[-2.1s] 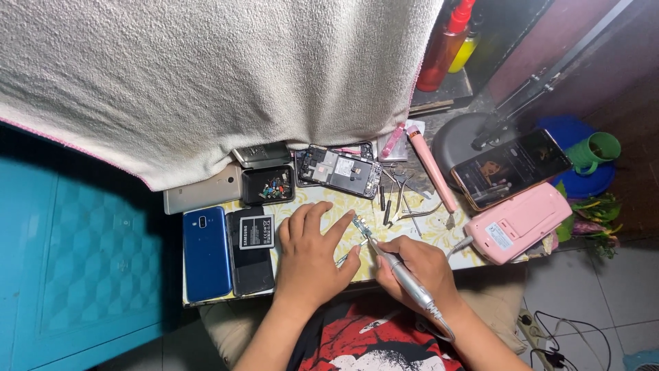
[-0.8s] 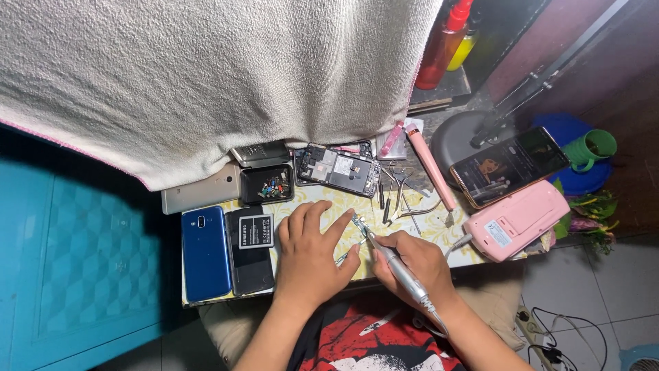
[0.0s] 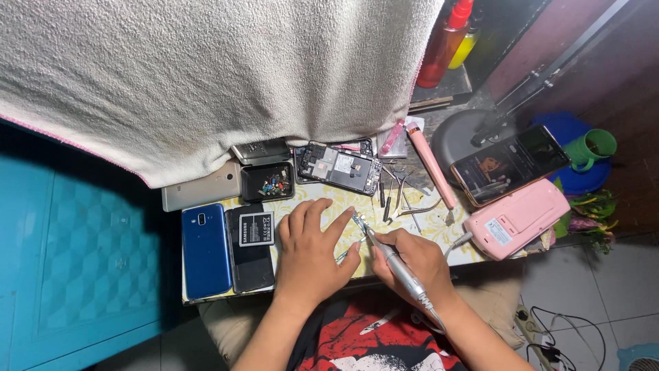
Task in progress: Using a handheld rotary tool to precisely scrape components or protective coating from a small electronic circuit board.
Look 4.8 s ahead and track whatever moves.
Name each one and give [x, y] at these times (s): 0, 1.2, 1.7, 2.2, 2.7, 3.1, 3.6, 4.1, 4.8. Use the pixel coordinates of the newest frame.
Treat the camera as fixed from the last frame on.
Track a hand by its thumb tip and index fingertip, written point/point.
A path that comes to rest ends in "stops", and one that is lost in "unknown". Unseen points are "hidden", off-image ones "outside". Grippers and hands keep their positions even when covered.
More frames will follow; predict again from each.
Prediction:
silver handheld rotary tool: [402, 270] [401, 269] [413, 276] [409, 273] [407, 274] [405, 274] [402, 274] stops
right hand: [374, 251]/[382, 242] [376, 249]/[381, 241] [389, 252]/[392, 250] [386, 250]/[391, 246] [382, 250]/[388, 247] [379, 255]/[386, 248] [375, 255]/[383, 247] stops

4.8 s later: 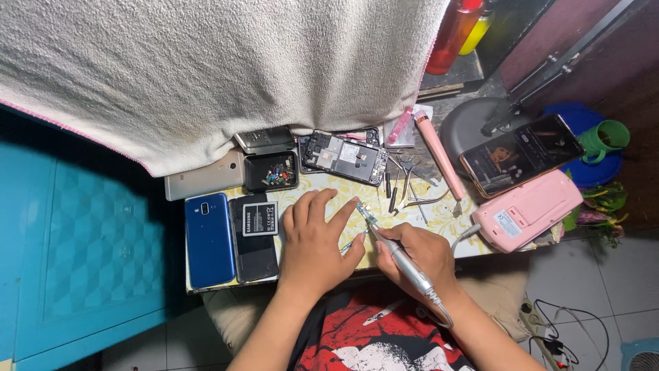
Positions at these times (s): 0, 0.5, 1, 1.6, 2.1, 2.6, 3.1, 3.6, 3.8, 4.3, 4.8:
silver handheld rotary tool: [406, 264] [411, 267] [412, 268] [414, 269] [414, 269] [415, 268] [415, 268] [416, 267] [415, 268] [396, 265] [390, 260]
right hand: [380, 241]/[383, 237] [383, 242]/[389, 240] [383, 244]/[389, 240] [388, 249]/[394, 242] [388, 247]/[395, 241] [388, 248]/[395, 243] [390, 248]/[396, 242] [389, 248]/[396, 243] [389, 246]/[395, 241] [376, 241]/[384, 231] [369, 234]/[375, 231]

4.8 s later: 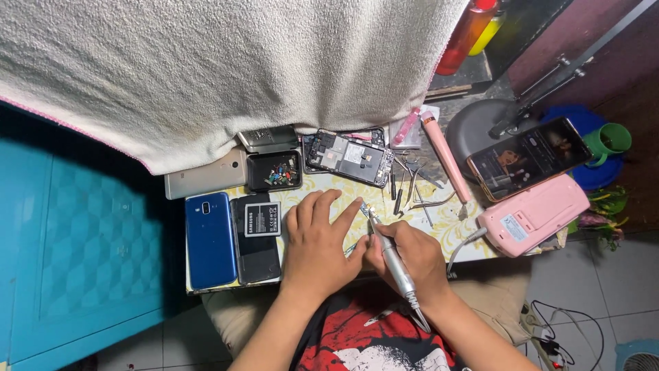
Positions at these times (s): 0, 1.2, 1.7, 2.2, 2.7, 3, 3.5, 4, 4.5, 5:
silver handheld rotary tool: [394, 264] [397, 263] [396, 262] [398, 263] [401, 264] [401, 264] [403, 263] [405, 247] [423, 249] [420, 251]
right hand: [373, 237]/[380, 234] [376, 236]/[382, 232] [376, 240]/[384, 232] [375, 242]/[384, 232] [379, 242]/[388, 233] [381, 239]/[390, 232] [381, 240]/[390, 233] [380, 233]/[386, 216] [392, 225]/[393, 228] [389, 227]/[392, 227]

